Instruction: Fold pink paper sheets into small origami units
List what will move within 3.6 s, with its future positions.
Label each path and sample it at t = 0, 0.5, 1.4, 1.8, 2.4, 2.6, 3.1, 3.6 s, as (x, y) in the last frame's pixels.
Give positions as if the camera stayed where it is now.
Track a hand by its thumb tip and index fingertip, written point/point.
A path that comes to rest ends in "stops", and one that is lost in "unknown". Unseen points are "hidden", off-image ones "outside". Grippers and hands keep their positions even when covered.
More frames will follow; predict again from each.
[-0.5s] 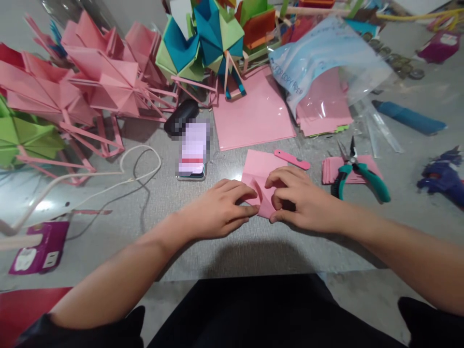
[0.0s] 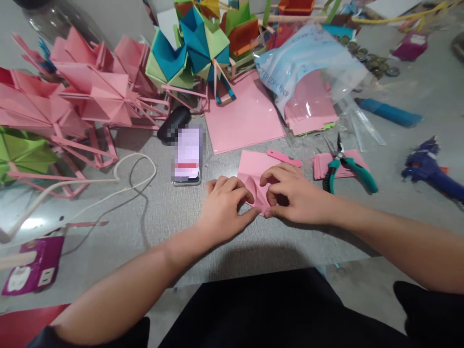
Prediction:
folded pink origami paper: (257, 181) (256, 181) (260, 181) (252, 180) (251, 183) (256, 203) (253, 216) (260, 223)
left hand: (259, 208)/(250, 205) (257, 208)/(247, 203) (256, 209)/(260, 188) (248, 211)/(253, 188) (251, 201)/(247, 201) (254, 211)/(253, 208) (259, 225)/(260, 224) (253, 230)/(266, 229)
right hand: (261, 214)/(275, 208) (257, 197)/(273, 200) (264, 213)/(273, 199) (264, 210)/(266, 204) (267, 203)/(267, 204) (276, 207)/(269, 211) (280, 219)/(267, 221) (293, 234)/(268, 230)

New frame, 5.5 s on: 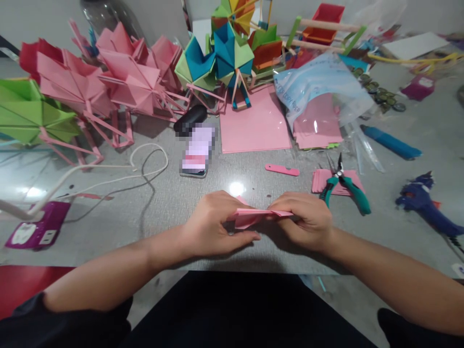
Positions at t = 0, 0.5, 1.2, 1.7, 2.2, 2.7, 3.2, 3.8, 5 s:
folded pink origami paper: (257, 216) (255, 212) (255, 215) (253, 210) (248, 232) (258, 215) (276, 218) (254, 207) (252, 194)
left hand: (262, 232)/(259, 224) (257, 220)/(253, 226) (251, 222)/(239, 232) (249, 220)/(229, 227) (252, 230)/(244, 231) (244, 205)/(248, 177) (251, 226)/(230, 194) (244, 202)/(239, 176) (234, 193)/(239, 174)
right hand: (270, 212)/(264, 220) (269, 210)/(265, 221) (276, 202)/(268, 208) (275, 193)/(282, 210) (259, 216)/(267, 221) (273, 197)/(271, 211) (250, 232)/(244, 223) (274, 192)/(274, 170) (267, 192)/(278, 200)

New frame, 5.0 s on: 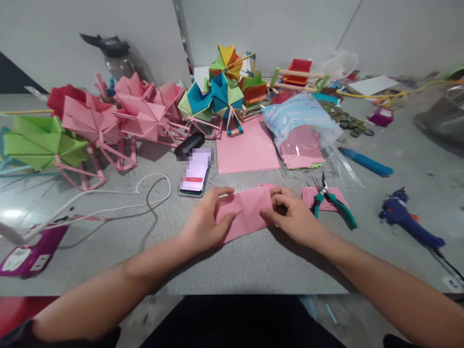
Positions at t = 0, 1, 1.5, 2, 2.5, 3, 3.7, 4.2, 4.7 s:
left hand: (230, 211)/(234, 193) (245, 254)/(254, 227) (251, 270)/(256, 227) (251, 276)/(256, 228) (251, 273)/(256, 229) (251, 272)/(257, 228) (232, 214)/(235, 194) (235, 216)/(233, 215) (235, 218)/(233, 214)
right hand: (261, 210)/(271, 217) (268, 225)/(253, 201) (262, 226)/(253, 212) (260, 225)/(248, 203) (261, 223)/(254, 191) (259, 223)/(250, 202) (246, 219)/(247, 223) (248, 218)/(254, 220) (247, 219)/(259, 215)

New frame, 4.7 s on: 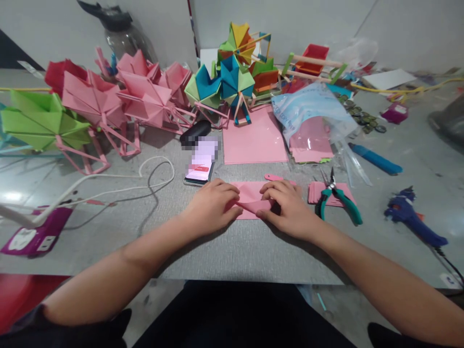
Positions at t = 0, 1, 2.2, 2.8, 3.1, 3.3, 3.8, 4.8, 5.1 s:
left hand: (240, 209)/(238, 204) (235, 192)/(237, 194) (255, 229)/(264, 211) (257, 254)/(263, 212) (255, 252)/(266, 212) (255, 252)/(266, 212) (256, 258)/(267, 220) (256, 259)/(265, 220) (252, 251)/(255, 216)
right hand: (252, 210)/(264, 207) (258, 209)/(263, 213) (260, 208)/(260, 207) (265, 208)/(262, 203) (266, 209)/(261, 203) (264, 207)/(254, 201) (259, 204)/(248, 196) (278, 185)/(269, 169) (271, 195)/(270, 195)

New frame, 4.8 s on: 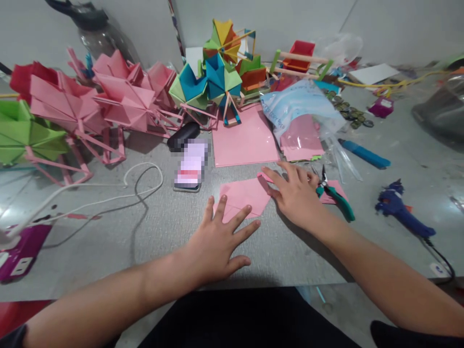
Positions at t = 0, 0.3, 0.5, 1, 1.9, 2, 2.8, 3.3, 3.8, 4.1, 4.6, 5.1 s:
folded pink origami paper: (244, 198) (244, 198) (245, 204) (248, 199) (249, 211) (249, 213) (243, 213) (244, 213) (244, 215) (247, 215) (248, 211) (246, 221)
left hand: (251, 264)/(259, 223) (247, 255)/(249, 220) (242, 227)/(239, 213) (227, 208)/(233, 207) unknown
right hand: (271, 186)/(261, 170) (263, 197)/(263, 197) (259, 205)/(264, 213) (287, 201)/(284, 175) (262, 212)/(260, 215) (264, 217)/(261, 229) (261, 241)/(244, 249) (257, 237)/(242, 238) (252, 234)/(243, 226) (241, 246)/(246, 231) (248, 243)/(257, 234) (259, 241)/(263, 237)

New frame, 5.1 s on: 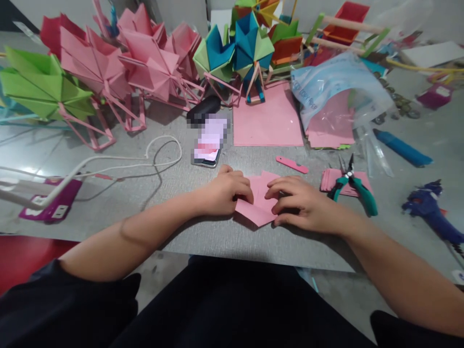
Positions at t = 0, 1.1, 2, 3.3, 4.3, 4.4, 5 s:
folded pink origami paper: (260, 200) (263, 198) (265, 193) (259, 191) stops
left hand: (241, 201)/(250, 208) (242, 200)/(253, 203) (248, 195)/(257, 184) (236, 227)/(251, 206) (232, 241)/(245, 202) (227, 233)/(241, 197) (248, 234)/(251, 211)
right hand: (271, 220)/(275, 217) (270, 216)/(275, 218) (270, 211)/(276, 213) stops

